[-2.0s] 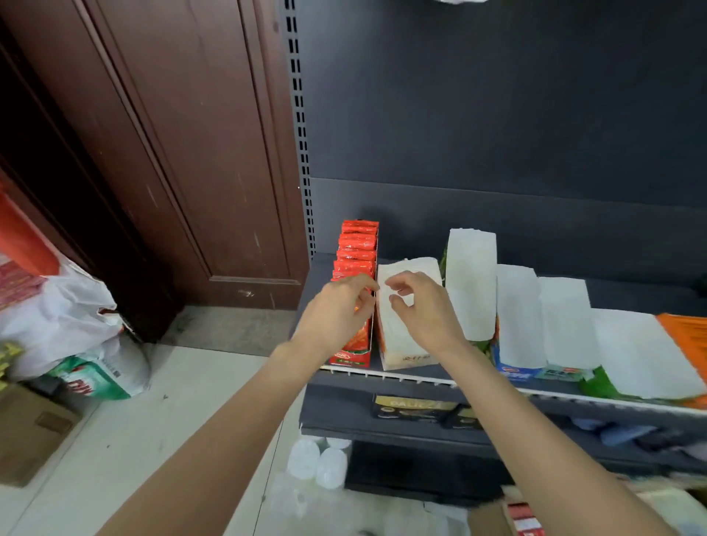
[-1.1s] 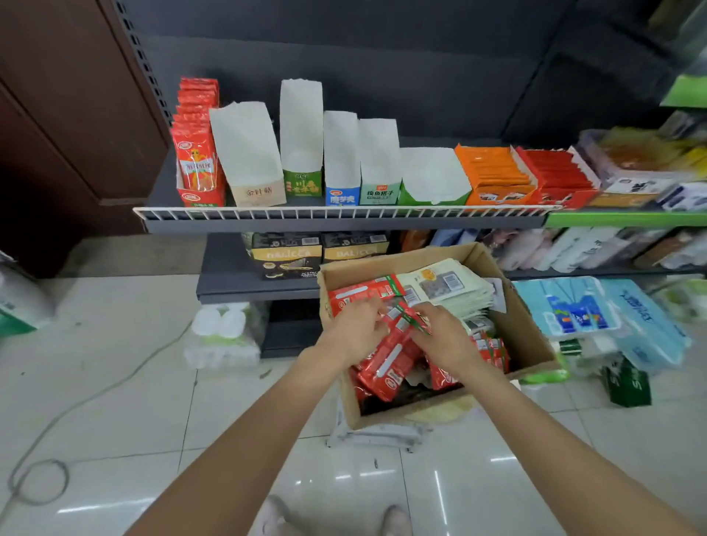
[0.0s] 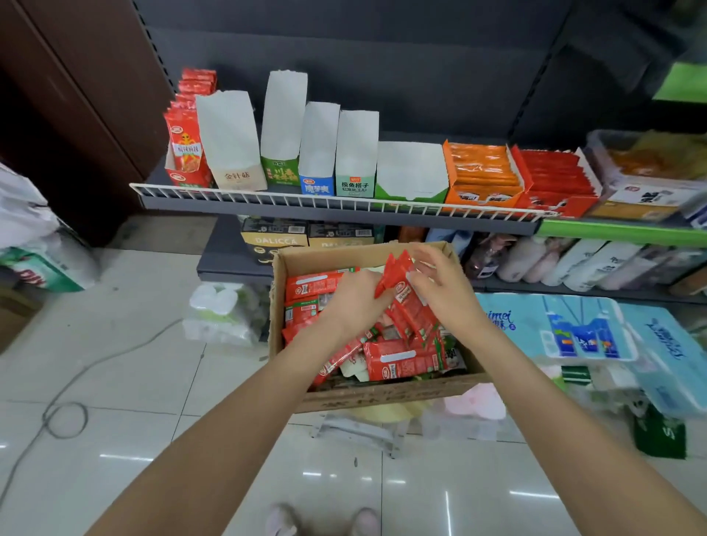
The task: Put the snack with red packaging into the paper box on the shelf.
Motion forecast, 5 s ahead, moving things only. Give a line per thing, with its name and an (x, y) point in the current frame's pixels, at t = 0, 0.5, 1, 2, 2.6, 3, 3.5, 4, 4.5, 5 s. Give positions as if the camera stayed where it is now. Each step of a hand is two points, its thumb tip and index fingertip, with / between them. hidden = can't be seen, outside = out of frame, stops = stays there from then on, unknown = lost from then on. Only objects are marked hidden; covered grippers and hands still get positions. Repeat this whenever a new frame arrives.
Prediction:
red snack packets: (400, 285) (289, 216) (154, 172) (188, 136) (189, 151) (182, 147) stops
red snack packets: hidden hidden hidden hidden hidden hidden hidden (329, 336) (331, 326) (320, 288)
left hand: (391, 291)/(386, 308) (255, 191)/(265, 203) (113, 135)/(116, 140) (149, 97)/(154, 99) (152, 98)/(164, 97) (150, 107)/(158, 93) (236, 181)/(246, 182) (330, 311)/(316, 310) (311, 307)/(310, 316) (317, 252)/(318, 268)
right hand: (405, 272)/(404, 247) (279, 217)/(277, 197) (132, 163)/(138, 145) (170, 120)/(187, 112) (167, 127)/(180, 116) (164, 115)/(173, 100) (270, 210)/(270, 207) (340, 338)/(345, 299) (350, 317)/(358, 273) (335, 294)/(323, 255)

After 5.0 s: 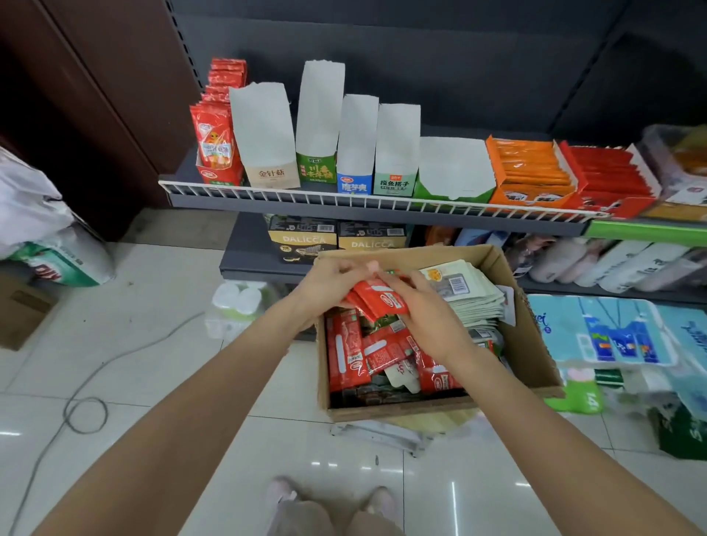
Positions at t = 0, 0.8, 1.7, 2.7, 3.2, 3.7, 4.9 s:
red snack packets: (376, 298) (227, 178) (232, 155) (235, 149) (228, 153) (235, 165) (217, 159)
left hand: (376, 260)/(374, 277) (168, 168)/(177, 171) (192, 131)/(196, 126) (182, 102)/(197, 83) (186, 107)/(200, 83) (199, 114)/(211, 104) (383, 375)/(415, 322)
right hand: (390, 303)/(377, 263) (178, 166)/(186, 146) (202, 132)/(215, 125) (205, 134)/(221, 128) (201, 116)/(211, 103) (220, 125)/(228, 107) (463, 332)/(471, 333)

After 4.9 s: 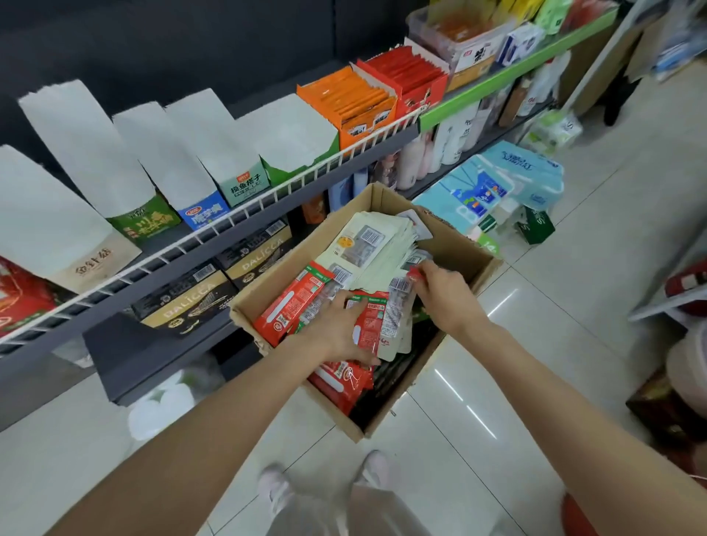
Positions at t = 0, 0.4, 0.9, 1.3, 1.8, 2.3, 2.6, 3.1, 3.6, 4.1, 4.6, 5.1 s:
red snack packets: (367, 326) (376, 294) (373, 254) (352, 264) (230, 248) outside outside outside outside outside outside hidden
left hand: (378, 360)/(363, 294) (370, 322)/(363, 282) (363, 202)/(351, 204) (351, 238)/(341, 238) (231, 220)/(214, 204) outside outside outside outside outside outside (226, 255)/(237, 241)
right hand: (412, 273)/(415, 268) (408, 271)/(409, 258) (371, 248)/(373, 237) (347, 276)/(352, 260) (244, 258)/(244, 250) outside outside outside outside outside outside (270, 260)/(262, 251)

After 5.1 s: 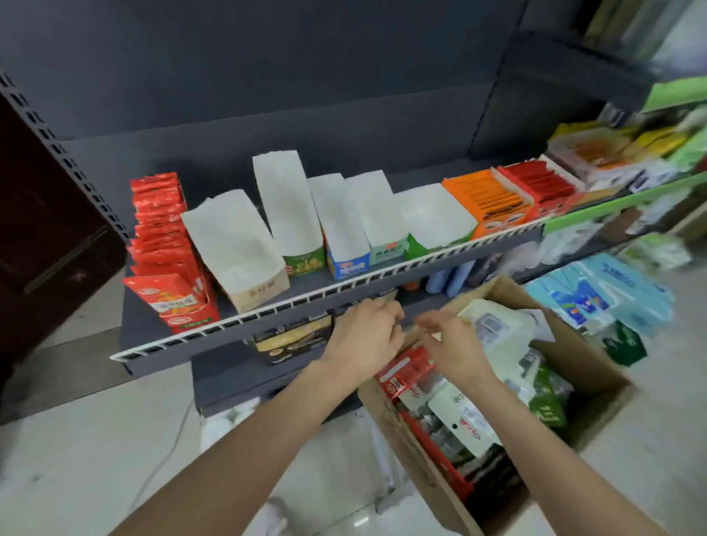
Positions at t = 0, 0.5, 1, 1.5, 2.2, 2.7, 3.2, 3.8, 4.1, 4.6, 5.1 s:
red snack packets: (404, 370) (431, 361) (429, 360) (413, 361) (463, 350) (402, 293) (277, 233) (143, 137) (123, 157) (143, 192) (139, 203)
left hand: (397, 320)/(402, 308) (399, 388)/(405, 361) (395, 379)/(403, 371) (393, 355)/(388, 357) (418, 350)/(412, 327) (407, 281)/(400, 281) (272, 195)/(272, 197) (169, 228)/(169, 216) (154, 236)/(162, 221) (157, 235)/(164, 217) (159, 234)/(166, 217)
right hand: (421, 330)/(412, 319) (474, 409)/(477, 372) (426, 427)/(432, 422) (417, 429)/(427, 430) (488, 336)/(495, 315) (427, 291)/(409, 296) (266, 244)/(269, 225) (142, 151)/(155, 141) (131, 176)/(140, 160) (152, 214)/(158, 200) (161, 219)/(162, 211)

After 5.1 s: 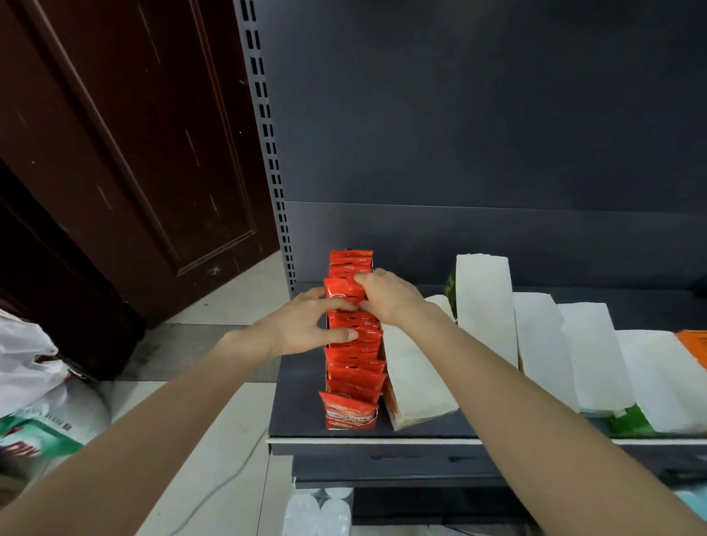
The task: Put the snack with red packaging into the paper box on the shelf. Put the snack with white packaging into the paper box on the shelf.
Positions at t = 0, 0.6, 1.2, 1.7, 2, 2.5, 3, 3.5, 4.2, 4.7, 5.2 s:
red snack packets: (346, 290) (350, 300) (369, 318) hidden hidden hidden hidden hidden hidden hidden hidden
white snack pouches: hidden hidden outside outside outside outside (620, 519) (472, 346) (408, 318) (407, 313) (405, 344)
beige paper display box: (420, 374) (420, 374) (420, 374) (420, 374) (420, 374) (420, 374) (420, 374) (420, 374) (420, 374) (429, 375) (419, 389)
left hand: (358, 331)/(361, 305) (360, 333)/(343, 283) (492, 363)/(492, 350) outside outside outside outside (472, 315)/(465, 300) (396, 305)/(416, 293) (407, 302)/(423, 282) (417, 313)/(419, 301)
right hand: (353, 303)/(352, 291) (359, 298)/(358, 302) (521, 368)/(499, 353) outside outside outside outside (527, 380)/(516, 364) (429, 322)/(432, 308) (433, 302)/(438, 283) (437, 320)/(435, 312)

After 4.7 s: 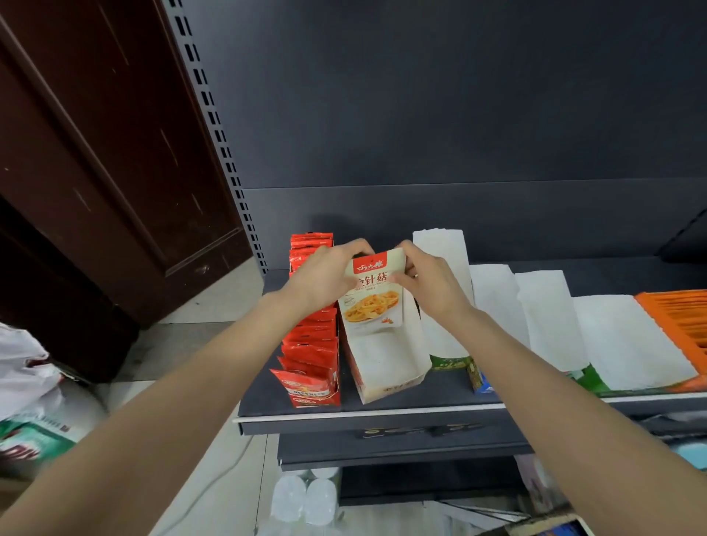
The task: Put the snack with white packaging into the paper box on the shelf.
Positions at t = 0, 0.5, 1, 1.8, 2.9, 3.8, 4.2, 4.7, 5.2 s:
white snack pouches: (372, 293) (372, 323) (345, 305) (345, 305) (345, 305) (345, 305) (345, 305) hidden hidden
white snack pouches: hidden hidden hidden outside (695, 501) (383, 317) (374, 308) (371, 321) (373, 332)
beige paper display box: (386, 348) (377, 363) stops
left hand: (359, 279)/(374, 258) (371, 288)/(374, 278) (434, 312)/(437, 294) outside (696, 505)/(695, 495) (359, 271)/(374, 265) (357, 276)/(360, 274) (364, 285)/(361, 280) (371, 289)/(375, 273)
right hand: (386, 278)/(391, 259) (392, 295)/(391, 287) (469, 314)/(459, 295) outside outside/(694, 488) (395, 313)/(395, 299) (390, 293)/(397, 295) (390, 309)/(394, 276) (394, 299)/(395, 283)

